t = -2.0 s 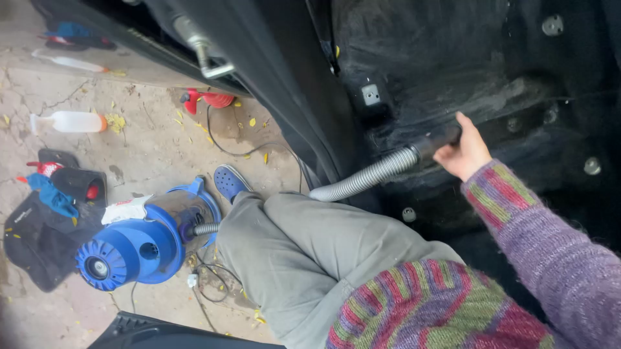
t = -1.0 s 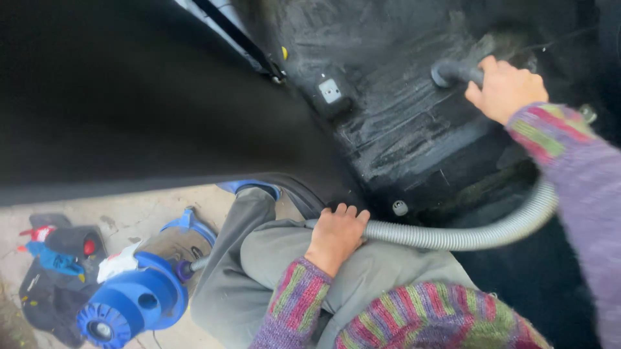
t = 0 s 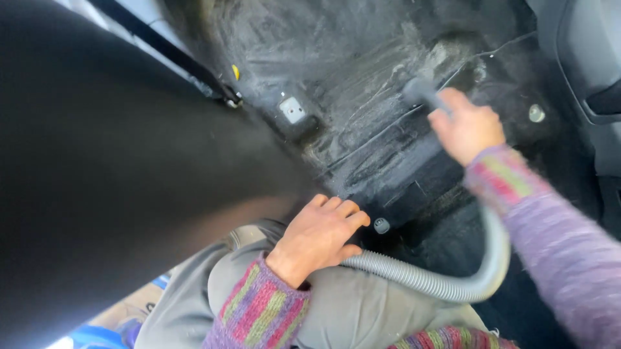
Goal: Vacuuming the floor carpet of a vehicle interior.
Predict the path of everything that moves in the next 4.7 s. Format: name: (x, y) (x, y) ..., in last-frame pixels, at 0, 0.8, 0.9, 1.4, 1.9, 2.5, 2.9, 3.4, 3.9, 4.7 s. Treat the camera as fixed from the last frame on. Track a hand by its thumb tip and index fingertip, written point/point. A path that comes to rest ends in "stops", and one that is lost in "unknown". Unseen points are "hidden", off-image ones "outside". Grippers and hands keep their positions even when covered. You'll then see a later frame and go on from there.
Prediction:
gray vacuum hose with black nozzle: (435, 99) (380, 142) (438, 102) (429, 125) (324, 162) (345, 198) (343, 193) (352, 200) (428, 138) (342, 187)
left hand: (357, 255)/(366, 227) (352, 236)/(351, 228) (348, 234)/(348, 230) (338, 242)/(343, 238) (348, 246)/(348, 243) (349, 255)/(351, 245) (350, 261)/(350, 255) (306, 269)/(314, 264) (301, 264)/(307, 260) (287, 264)/(293, 254)
right hand: (424, 122)/(430, 100) (402, 149)/(403, 131) (424, 127)/(429, 107) (413, 143)/(415, 121) (327, 173)/(327, 150) (350, 200)/(344, 184) (348, 198)/(339, 184) (358, 210)/(356, 193) (415, 175)/(418, 156) (377, 191)/(356, 174)

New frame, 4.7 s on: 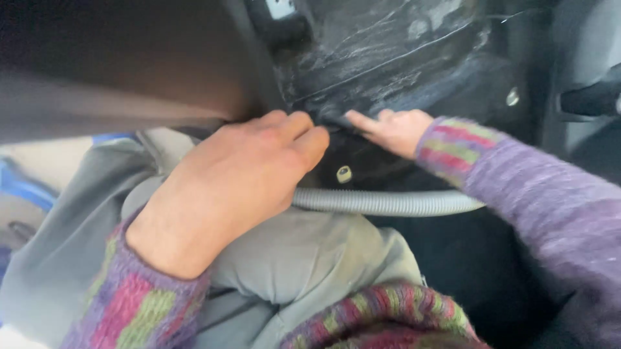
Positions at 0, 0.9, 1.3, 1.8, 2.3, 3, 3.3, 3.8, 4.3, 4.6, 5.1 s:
gray vacuum hose with black nozzle: (340, 120) (374, 106) (354, 110) (417, 77) (453, 82) (428, 85) (445, 70) (496, 58) (412, 87) (343, 114) (344, 120)
left hand: (298, 163)/(310, 152) (299, 164)/(305, 161) (301, 159)/(304, 154) (292, 163)/(299, 159) (289, 167)/(295, 167) (297, 168)/(306, 162) (305, 167)/(307, 165) (304, 168)/(309, 166) (308, 166)/(307, 165) (316, 158)/(315, 157) (313, 157)/(313, 157)
right hand: (375, 133)/(360, 109) (380, 126)/(382, 101) (360, 122)/(376, 111) (415, 101)/(424, 71) (438, 103)/(443, 77) (409, 106)/(423, 75) (424, 92)/(434, 65) (464, 68)/(478, 48) (398, 107)/(406, 78) (339, 128)/(342, 96) (337, 115)/(326, 100)

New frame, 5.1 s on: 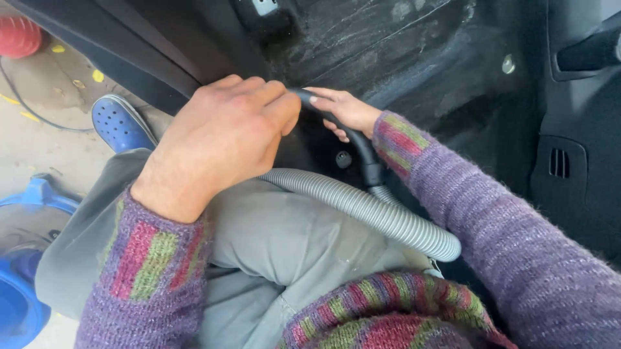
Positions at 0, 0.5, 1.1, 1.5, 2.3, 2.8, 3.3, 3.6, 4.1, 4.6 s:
gray vacuum hose with black nozzle: (325, 112) (298, 82) (269, 14) (286, 30) (409, 201) (409, 157) outside outside outside (383, 33)
left hand: (279, 126)/(278, 125) (253, 110)/(248, 126) (211, 97)/(206, 120) (217, 100)/(211, 121) (172, 76)/(172, 108) (150, 42)/(157, 79) (174, 64)/(179, 97) (156, 55)/(163, 86) (165, 57)/(178, 96) (175, 70)/(182, 108)
right hand: (317, 107)/(307, 96) (305, 76)/(293, 64) (274, 34)/outside (281, 40)/(280, 19) (304, 10)/outside (290, 30)/(284, 7) (271, 2)/outside outside outside outside

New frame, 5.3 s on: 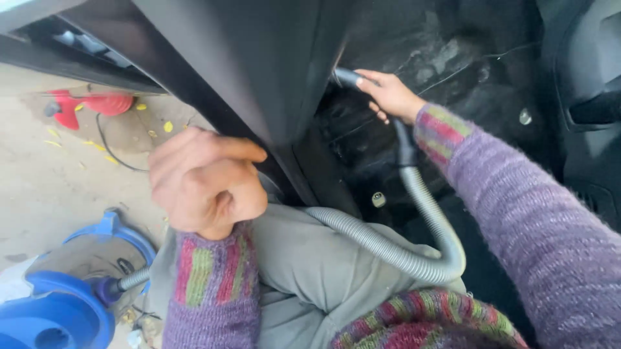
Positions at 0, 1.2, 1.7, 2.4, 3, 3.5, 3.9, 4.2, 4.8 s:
gray vacuum hose with black nozzle: (359, 81) (310, 103) (408, 207) (406, 227) (411, 199) (343, 89) (346, 94) (350, 102) (342, 106)
left hand: (222, 144)/(229, 169) (197, 129)/(200, 151) (214, 138)/(209, 158) (218, 138)/(209, 159) (205, 145)/(202, 168) (212, 148)/(213, 168) (218, 149)/(221, 165) (218, 156)/(225, 166) (237, 141)/(241, 163)
right hand: (355, 82)/(349, 71) (324, 115)/(316, 91) (334, 101)/(340, 91) (324, 105)/(330, 100) (336, 104)/(330, 91) (344, 101)/(331, 88) (361, 99)/(329, 97) (361, 115)/(337, 100) (353, 116)/(329, 108)

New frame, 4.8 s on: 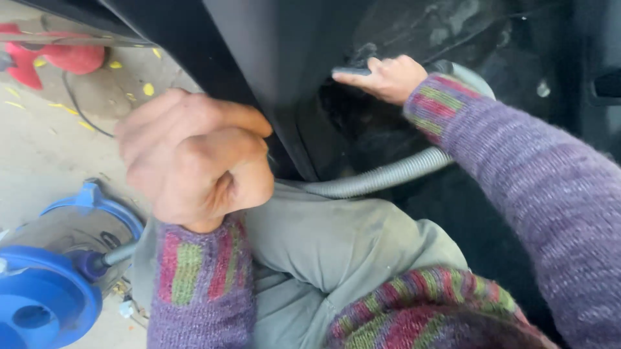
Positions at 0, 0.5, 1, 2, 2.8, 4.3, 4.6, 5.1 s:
gray vacuum hose with black nozzle: (356, 71) (382, 45) (404, 85) (393, 66) (394, 71) outside outside outside
left hand: (234, 110)/(238, 140) (232, 111)/(238, 134) (460, 129)/(427, 93) (415, 85)/(399, 57) (406, 89)/(404, 65) (427, 43)/(420, 13) (425, 13)/outside (429, 12)/outside
right hand: (367, 83)/(340, 72) (390, 63)/(377, 37) (383, 57)/(383, 30) (445, 72)/(465, 39) (448, 68)/(464, 39) (442, 77)/(469, 42) (443, 75)/(472, 40) (447, 80)/(472, 43)

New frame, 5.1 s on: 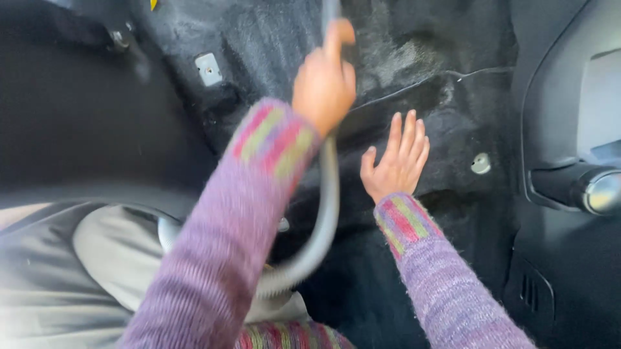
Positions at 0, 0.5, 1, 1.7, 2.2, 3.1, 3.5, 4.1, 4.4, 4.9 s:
gray vacuum hose with black nozzle: (332, 17) (371, 49) (364, 105) (384, 15) (385, 32) (382, 51) (370, 120) (423, 107) (371, 84) (295, 162)
left hand: (345, 80)/(343, 54) (381, 103)/(383, 71) (371, 129)/(372, 99) (395, 20)/(393, 4) (401, 75)/(388, 55) (396, 77)/(390, 59) (375, 157)/(387, 134) (399, 152)/(416, 131) (349, 103)/(379, 97) (367, 112)/(392, 108)
right hand: (372, 150)/(400, 115) (370, 148)/(392, 116) (370, 153)/(386, 123) (368, 155)/(383, 129) (368, 156)/(387, 127) (369, 161)/(386, 134) (371, 157)/(379, 139) (363, 160)/(383, 134) (372, 157)/(378, 141) (370, 150)/(380, 136)

